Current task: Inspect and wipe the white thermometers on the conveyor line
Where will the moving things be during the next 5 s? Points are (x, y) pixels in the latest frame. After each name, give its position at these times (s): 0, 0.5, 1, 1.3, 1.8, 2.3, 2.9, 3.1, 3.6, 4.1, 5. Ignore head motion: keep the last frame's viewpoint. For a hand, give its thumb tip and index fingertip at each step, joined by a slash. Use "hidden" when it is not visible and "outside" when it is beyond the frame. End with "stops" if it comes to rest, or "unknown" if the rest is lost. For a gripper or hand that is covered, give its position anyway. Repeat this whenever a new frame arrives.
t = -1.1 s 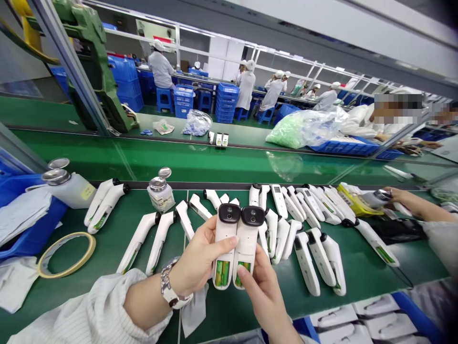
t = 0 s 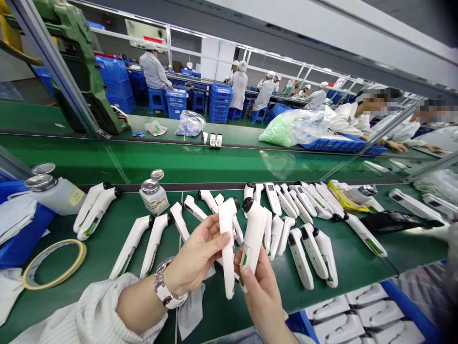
white infrared thermometer: (228, 247) (204, 232) (193, 227) (109, 188) (65, 182) (86, 191) (111, 217) (120, 221) (129, 240) (135, 235) (138, 239)
white infrared thermometer: (253, 241) (259, 250) (205, 245) (128, 200) (86, 195) (101, 202) (120, 241) (129, 248) (138, 260) (145, 259) (141, 269)
white wiping cloth: (191, 310) (191, 310) (191, 310) (185, 305) (145, 193) (133, 189) (92, 176) (111, 184) (114, 207) (137, 191) (155, 195)
left hand: (232, 230)/(230, 216) (210, 210)/(216, 208) (190, 208)/(207, 199) (82, 165)/(122, 160) (17, 150)/(71, 148) (52, 155)/(100, 153) (112, 199)/(138, 172) (126, 218)/(153, 179) (141, 228)/(164, 194) (150, 231)/(171, 195) (143, 250)/(175, 198)
right hand: (244, 261)/(247, 238) (243, 254)/(242, 248) (208, 249)/(204, 221) (192, 282)/(179, 282) (153, 179)/(149, 183) (145, 185)/(144, 190) (146, 175)/(119, 151) (150, 179)/(126, 163) (154, 193)/(133, 186) (162, 193)/(141, 188) (190, 173)/(167, 159)

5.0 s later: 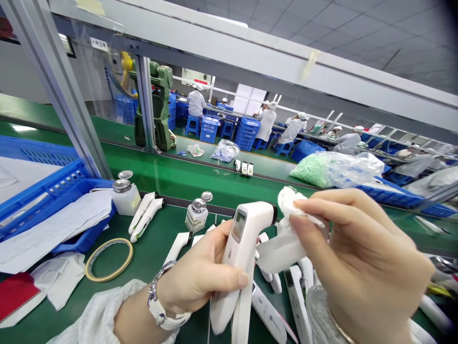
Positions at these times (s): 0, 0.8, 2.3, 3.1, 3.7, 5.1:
white infrared thermometer: (235, 266) (237, 271) (243, 272) (246, 271) (246, 270) (253, 271)
white infrared thermometer: (244, 298) (250, 299) (256, 308) (262, 291) (265, 287) (268, 301)
white wiping cloth: (286, 237) (288, 249) (279, 289) (309, 244) (311, 250) (301, 251)
left hand: (255, 281)/(258, 232) (259, 286)/(260, 233) (262, 289)/(264, 231) (255, 283)/(270, 238) (255, 273)/(270, 234) (276, 282)/(269, 238)
right hand: (293, 218)/(292, 207) (281, 224)/(275, 214) (273, 250)/(260, 241) (305, 215)/(304, 207) (302, 234)/(302, 223) (277, 237)/(272, 228)

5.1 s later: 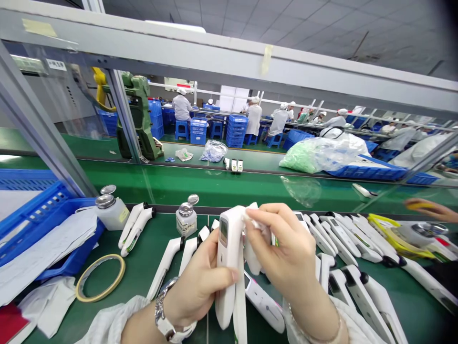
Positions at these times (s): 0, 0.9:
white infrared thermometer: (240, 291) (244, 300)
left hand: (247, 272)/(244, 231) (241, 278)/(248, 239)
right hand: (249, 229)/(241, 221) (250, 242)/(240, 237)

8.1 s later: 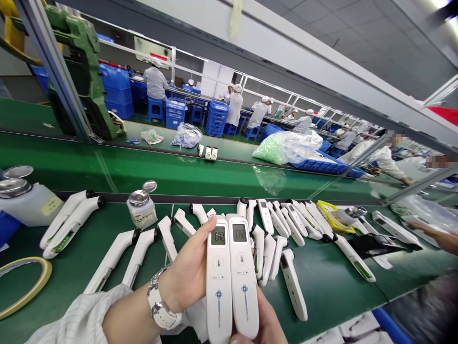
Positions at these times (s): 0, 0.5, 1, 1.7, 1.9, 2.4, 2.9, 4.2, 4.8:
white wiping cloth: (196, 315) (196, 315) (196, 315) (184, 316) (191, 299) (186, 295) (188, 298) (206, 300) (212, 269)
white infrared thermometer: (219, 279) (219, 282) (210, 268) (184, 237) (182, 237) (180, 237) (181, 237) (178, 237) (177, 233)
white infrared thermometer: (243, 275) (243, 278) (233, 260) (204, 224) (202, 222) (199, 216) (200, 218) (197, 215) (192, 210)
left hand: (219, 216)/(250, 236) (219, 217)/(248, 235) (205, 206)/(237, 216) (186, 196)/(203, 192) (192, 207)/(200, 192) (187, 205)/(192, 190) (188, 207)/(192, 189) (182, 204)/(187, 187) (191, 211)/(183, 187)

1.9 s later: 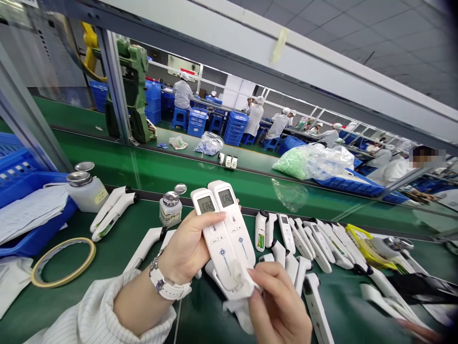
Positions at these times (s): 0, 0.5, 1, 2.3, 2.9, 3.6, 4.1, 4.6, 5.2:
white wiping cloth: (241, 298) (233, 294) (236, 296) (252, 302) (246, 276) (239, 280) (231, 291) (263, 299) (226, 299)
white infrared thermometer: (217, 241) (214, 240) (216, 240) (214, 240) (216, 236) (214, 242) (194, 258) (216, 240) (218, 239)
white infrared thermometer: (235, 229) (232, 223) (233, 224) (232, 222) (230, 216) (228, 215) (216, 220) (233, 222) (237, 227)
left hand: (228, 213)/(233, 200) (224, 211)/(225, 197) (224, 213)/(226, 196) (221, 210)/(222, 194) (230, 217)/(221, 194) (234, 225)/(215, 197) (239, 238)/(222, 209) (223, 212)/(220, 194) (227, 214)/(231, 204)
right hand: (254, 288)/(249, 278) (245, 285)/(240, 274) (245, 290)/(240, 280) (266, 290)/(260, 289) (249, 258)/(240, 247) (250, 258)/(236, 246) (236, 265)/(223, 252) (269, 290)/(283, 286) (234, 298)/(216, 278)

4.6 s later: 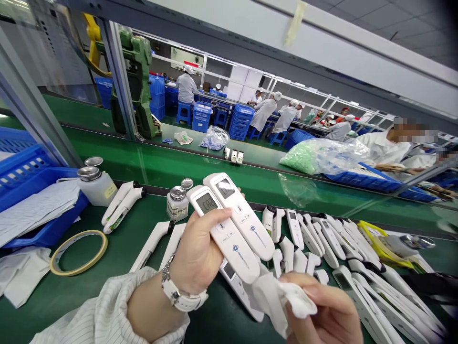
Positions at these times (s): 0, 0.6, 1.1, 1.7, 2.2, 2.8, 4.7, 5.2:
white wiping cloth: (279, 298) (238, 295) (280, 289) (315, 274) (276, 298) (255, 319) (235, 328) (235, 328)
white infrared thermometer: (225, 235) (227, 234) (228, 238) (229, 246) (226, 242) (231, 247) (248, 261) (251, 267)
white infrared thermometer: (242, 217) (246, 222) (247, 223) (252, 233) (250, 230) (258, 245) (270, 258) (277, 262)
left hand: (232, 207)/(228, 189) (235, 209)/(239, 199) (232, 206)/(242, 194) (241, 216)/(250, 200) (245, 215)/(247, 201) (250, 224)/(260, 209) (239, 205)/(264, 212) (236, 217)/(265, 225)
right hand: (280, 287)/(297, 283) (243, 293)/(226, 273) (288, 292)/(269, 272) (313, 265)/(310, 253) (285, 304)/(266, 297) (252, 301)/(243, 273) unknown

